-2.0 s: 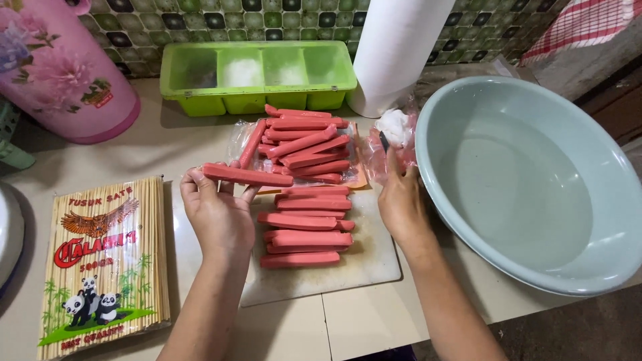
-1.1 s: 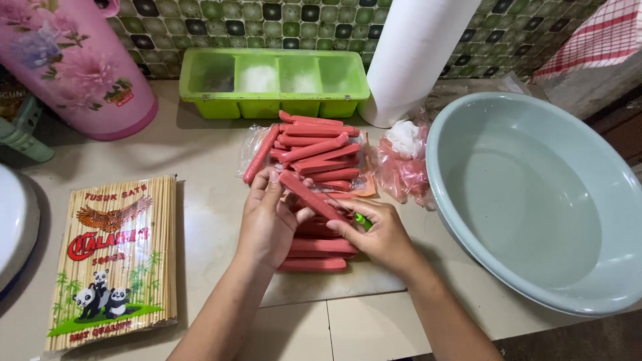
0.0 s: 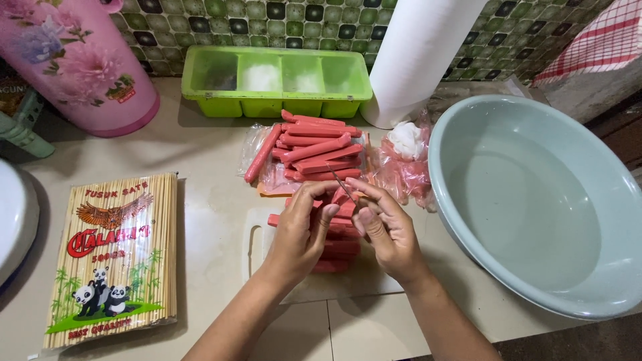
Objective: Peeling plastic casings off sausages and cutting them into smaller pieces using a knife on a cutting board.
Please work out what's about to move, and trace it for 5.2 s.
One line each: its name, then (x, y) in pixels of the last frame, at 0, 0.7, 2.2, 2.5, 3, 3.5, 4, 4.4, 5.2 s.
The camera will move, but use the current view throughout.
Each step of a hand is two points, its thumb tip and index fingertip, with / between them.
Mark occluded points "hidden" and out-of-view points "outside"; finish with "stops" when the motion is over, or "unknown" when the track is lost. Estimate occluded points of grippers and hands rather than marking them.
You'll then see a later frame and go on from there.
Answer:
red sausage: (323, 209) (314, 215) (319, 196) (304, 188) (283, 174) (267, 169) (268, 171) (268, 171) (327, 208)
green-handled knife: (353, 199) (342, 207) (364, 201) (364, 201) (386, 201) (401, 185) (414, 184) (417, 184) (395, 179)
clear plastic sausage casing: hidden hidden (349, 187) (341, 183) (349, 174) (354, 169) (363, 168) (365, 165) (406, 174)
left hand: (335, 205)/(338, 183) (332, 204)/(332, 197) (330, 202)/(322, 176) (313, 188)/(313, 175) (278, 171)/(269, 158) (257, 163)/(248, 153) (254, 162)/(248, 157) (250, 161)/(241, 159) (326, 208)/(308, 188)
right hand: (364, 210)/(350, 181) (355, 217)/(342, 195) (370, 196)/(357, 188) (372, 197)/(358, 185) (394, 184)/(380, 180) (413, 177)/(404, 169) (425, 176)/(414, 163) (429, 177)/(419, 162) (390, 191)/(401, 171)

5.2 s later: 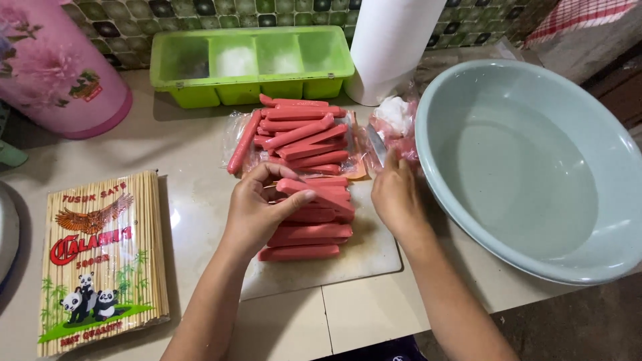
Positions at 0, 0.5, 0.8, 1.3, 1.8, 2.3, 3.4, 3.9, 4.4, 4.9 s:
red sausage: (314, 194) (305, 201) (305, 201) (302, 202) (302, 202) (302, 202) hidden hidden hidden hidden
green-handled knife: (384, 158) (386, 159) (385, 158) (390, 159) (393, 163) (387, 162) (389, 182) (382, 190) (379, 177) (407, 193)
red sausage: (244, 142) (244, 142) (244, 142) (244, 142) (249, 137) (268, 137) (361, 149) (352, 148) (301, 164) (244, 179)
left hand: (309, 195)/(291, 175) (298, 209)/(289, 186) (291, 210)/(292, 192) (266, 182)/(262, 176) (248, 159)/(223, 147) (255, 151)/(241, 150) (346, 148)/(343, 144) (345, 147)/(340, 139) (292, 156)/(290, 152) (245, 155)/(238, 156)
right hand: (379, 171)/(389, 149) (382, 174)/(388, 153) (377, 167)/(396, 133) (384, 168)/(399, 136) (390, 165)/(404, 137) (389, 165)/(397, 144) (392, 178)/(391, 163) (377, 176)/(373, 163) (379, 192)/(379, 177) (409, 199)/(412, 183)

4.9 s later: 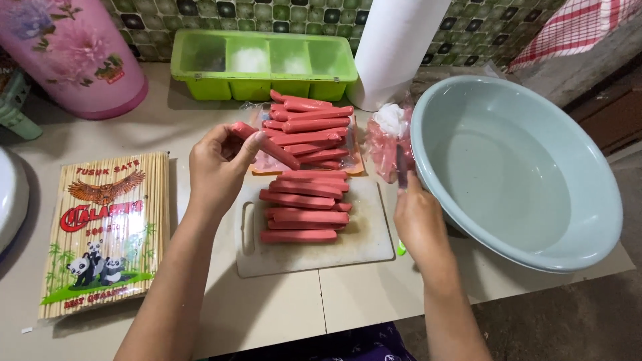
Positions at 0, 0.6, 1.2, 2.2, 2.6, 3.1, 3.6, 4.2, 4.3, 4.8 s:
green-handled knife: (402, 187) (366, 174) (345, 165) (349, 158) (341, 164) (339, 161) (338, 164) (333, 164) (333, 165) (345, 156)
red sausage: (267, 146) (289, 173) (283, 155) (290, 159) (273, 150) (278, 154) (272, 150) (272, 152) (272, 152) (318, 175)
left hand: (260, 136)/(252, 139) (296, 168)/(296, 160) (291, 159)/(292, 142) (305, 165)/(301, 151) (291, 155)/(282, 143) (299, 159)/(290, 146) (290, 153)/(280, 142) (292, 154)/(282, 144) (294, 154)/(283, 144) (325, 179)/(323, 171)
right hand: (405, 192)/(408, 179) (369, 172)/(359, 162) (352, 172)/(342, 155) (355, 166)/(349, 152) (341, 169)/(341, 161) (339, 168)/(337, 155) (338, 171)/(338, 160) (335, 169)/(331, 157) (334, 170)/(331, 157) (352, 160)/(343, 145)

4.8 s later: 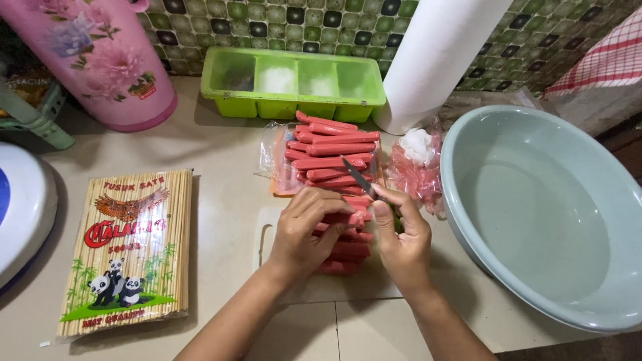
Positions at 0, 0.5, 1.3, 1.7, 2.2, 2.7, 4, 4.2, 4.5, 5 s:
green-handled knife: (374, 196) (359, 226) (363, 213) (365, 212) (367, 211) (360, 213) (354, 222) (361, 222) stops
red sausage: (346, 218) (332, 213) (330, 211) (333, 211) (324, 203) (335, 207) (327, 215) (320, 208) (303, 194) (296, 186)
left hand: (351, 217)/(351, 210) (333, 211)/(339, 206) (340, 211)/(343, 204) (346, 214)/(339, 180) (339, 206)/(332, 189) (345, 214)/(335, 198) (336, 222)/(338, 215) (336, 215)/(331, 202) (313, 195)/(302, 183) (313, 196)/(310, 190)
right hand: (381, 201)/(373, 184) (362, 232)/(352, 209) (372, 210)/(357, 195) (374, 210)/(358, 195) (374, 211)/(358, 187) (368, 215)/(352, 190) (361, 225)/(350, 207) (368, 226)/(348, 199) (367, 229)/(368, 204) (361, 228)/(367, 202)

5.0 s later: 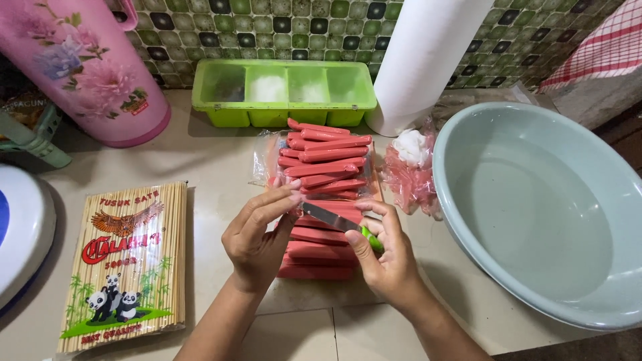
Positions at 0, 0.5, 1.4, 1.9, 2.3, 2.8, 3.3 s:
green-handled knife: (353, 228) (351, 225) (334, 249) (340, 242) (337, 248) (340, 243) (362, 211)
red sausage: (282, 196) (288, 200) (311, 204) (312, 205) (312, 208) (312, 209) (309, 204)
left hand: (300, 205)/(296, 200) (318, 239)/(322, 224) (313, 242)/(304, 245) (319, 238)/(317, 242) (321, 238)/(310, 238) (325, 240)/(319, 239) (309, 226)/(293, 222)
right hand: (351, 235)/(358, 207) (353, 236)/(360, 215) (342, 258)/(325, 228) (354, 242)/(334, 223) (343, 253)/(324, 227) (348, 245)/(329, 225) (370, 221)/(357, 198)

